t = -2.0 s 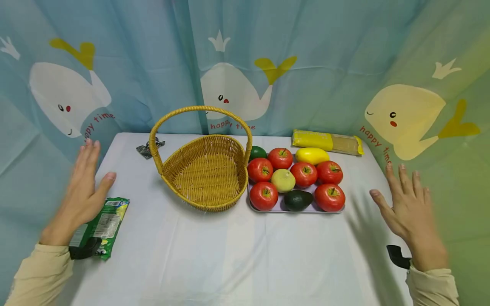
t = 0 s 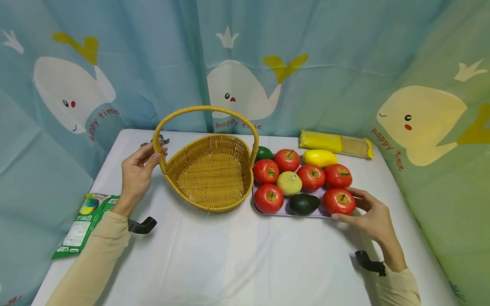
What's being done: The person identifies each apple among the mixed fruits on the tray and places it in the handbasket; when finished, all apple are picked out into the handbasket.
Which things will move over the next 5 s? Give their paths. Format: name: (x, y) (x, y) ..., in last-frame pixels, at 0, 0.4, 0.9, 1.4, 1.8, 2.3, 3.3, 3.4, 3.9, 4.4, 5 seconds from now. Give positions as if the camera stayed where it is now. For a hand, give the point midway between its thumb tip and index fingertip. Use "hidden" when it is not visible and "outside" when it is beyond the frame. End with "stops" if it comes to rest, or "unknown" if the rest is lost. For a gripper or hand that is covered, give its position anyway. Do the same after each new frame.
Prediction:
red apple: (338, 202) (346, 201) (339, 193) (313, 182) (290, 176) (262, 174) (223, 169) (219, 168) (211, 159) (205, 154) (201, 155)
right hand: (350, 202) (357, 200) (350, 191) (326, 182) (302, 175) (273, 174) (232, 167) (229, 166) (220, 156) (214, 150) (209, 153)

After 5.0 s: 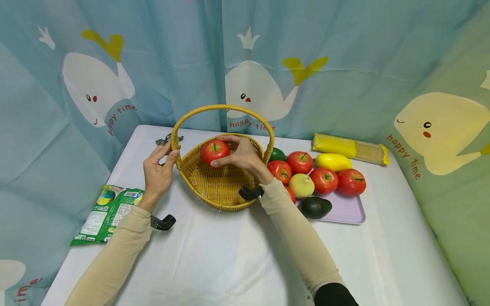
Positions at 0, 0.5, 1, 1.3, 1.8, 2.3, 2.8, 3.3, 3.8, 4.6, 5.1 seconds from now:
right hand: (223, 151) (224, 151) (223, 155) (224, 156) (224, 157) (222, 158) (222, 158) (228, 158) (267, 167) (355, 166) (371, 174)

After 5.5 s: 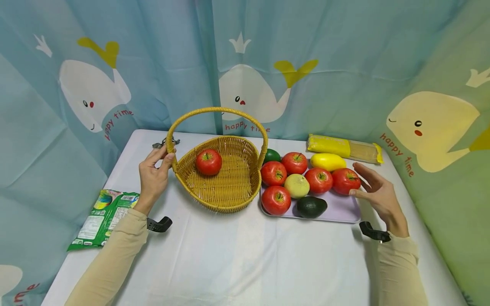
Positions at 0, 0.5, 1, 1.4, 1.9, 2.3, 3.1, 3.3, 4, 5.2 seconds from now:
red apple: (346, 181) (346, 181) (346, 181) (346, 181) (353, 178) (347, 173) (327, 169) (319, 168) (292, 166) (261, 169)
right hand: (362, 178) (357, 177) (357, 178) (358, 178) (366, 176) (360, 172) (340, 166) (332, 164) (303, 164) (273, 167)

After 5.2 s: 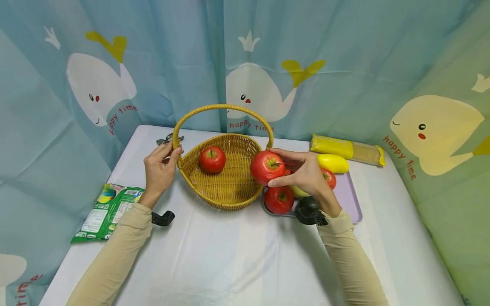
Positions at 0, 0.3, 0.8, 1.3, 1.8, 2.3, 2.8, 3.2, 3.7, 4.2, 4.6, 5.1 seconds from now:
red apple: (267, 167) (256, 168) (243, 160) (237, 152) (234, 150) (233, 150) (234, 150) (235, 152) (236, 154) stops
right hand: (278, 166) (268, 165) (252, 155) (243, 149) (240, 146) (240, 145) (241, 145) (242, 146) (243, 150) stops

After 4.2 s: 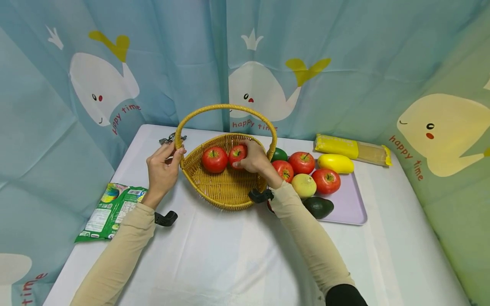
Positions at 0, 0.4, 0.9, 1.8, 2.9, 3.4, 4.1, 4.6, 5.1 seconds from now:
red apple: (271, 206) (271, 206) (271, 206) (271, 206) (271, 206) (287, 206) stops
right hand: (245, 153) (245, 154) (247, 153) (245, 153) (282, 190) (289, 196) (289, 201) stops

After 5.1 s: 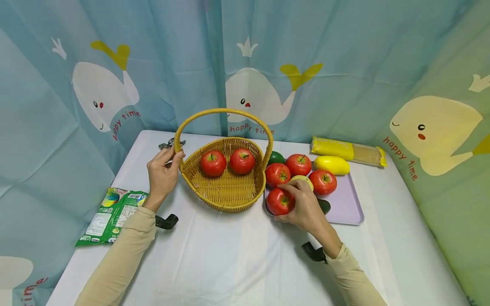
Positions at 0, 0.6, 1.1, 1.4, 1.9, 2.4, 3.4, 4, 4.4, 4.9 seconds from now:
red apple: (280, 201) (280, 196) (278, 188) (275, 185) (268, 183) (255, 179) (233, 173) (227, 171) (222, 172) (217, 176)
right hand: (286, 203) (286, 198) (285, 189) (282, 186) (277, 184) (265, 179) (241, 173) (235, 171) (229, 172) (225, 176)

